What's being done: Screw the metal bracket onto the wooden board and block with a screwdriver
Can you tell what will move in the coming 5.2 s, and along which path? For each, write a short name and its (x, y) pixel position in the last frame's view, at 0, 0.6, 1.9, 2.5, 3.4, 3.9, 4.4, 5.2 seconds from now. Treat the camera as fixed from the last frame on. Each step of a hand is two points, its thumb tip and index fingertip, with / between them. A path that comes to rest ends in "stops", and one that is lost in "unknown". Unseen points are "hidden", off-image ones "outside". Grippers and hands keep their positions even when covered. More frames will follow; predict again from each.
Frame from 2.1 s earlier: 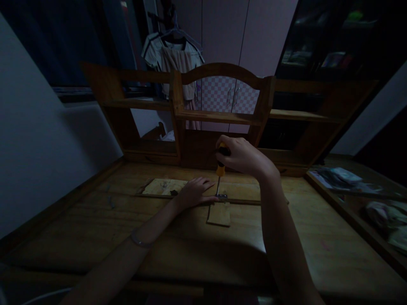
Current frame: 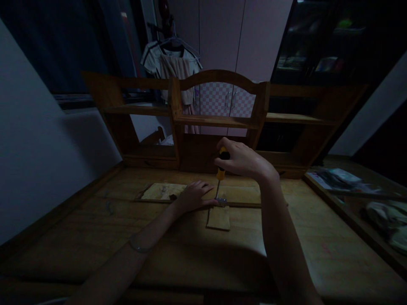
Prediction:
left hand: (217, 203)/(215, 188) (217, 204)/(215, 188) (217, 204)/(215, 187) (217, 205)/(215, 188) (217, 206)/(215, 188) (217, 206)/(215, 188) (217, 206)/(215, 189) (218, 201)/(217, 197)

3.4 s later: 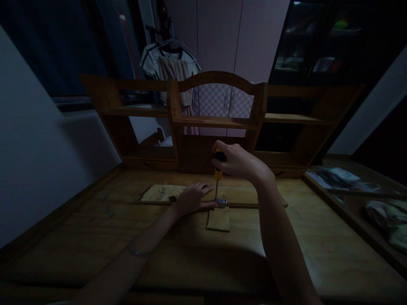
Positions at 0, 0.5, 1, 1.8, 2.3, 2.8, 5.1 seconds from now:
yellow and black screwdriver: (218, 174) (218, 173) (218, 174) (220, 174) (221, 170) (238, 160) (242, 161)
left hand: (217, 207)/(214, 189) (217, 206)/(215, 189) (217, 207)/(214, 189) (218, 202)/(216, 198) (217, 200)/(216, 198) (220, 205)/(216, 199) (220, 204)/(222, 203)
right hand: (215, 161)/(214, 154) (216, 159)/(214, 152) (214, 161)/(215, 153) (217, 161)/(217, 157) (221, 156)/(219, 151) (242, 143)/(239, 138) (247, 142)/(244, 139)

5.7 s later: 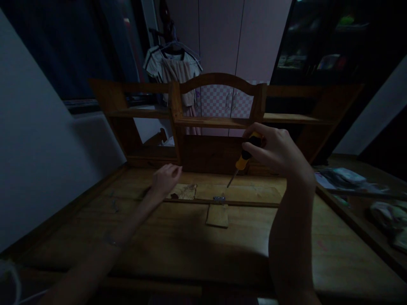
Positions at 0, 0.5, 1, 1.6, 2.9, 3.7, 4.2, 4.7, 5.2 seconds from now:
yellow and black screwdriver: (242, 161) (253, 164) (242, 167) (246, 164) (231, 169) stops
right hand: (249, 144)/(246, 140) (260, 145)/(256, 141) (246, 149)/(243, 145) (251, 149)/(248, 145) (232, 155)/(231, 153) (234, 157)/(232, 155) (234, 156)/(232, 154) (233, 156)/(232, 154) (229, 155)/(229, 152)

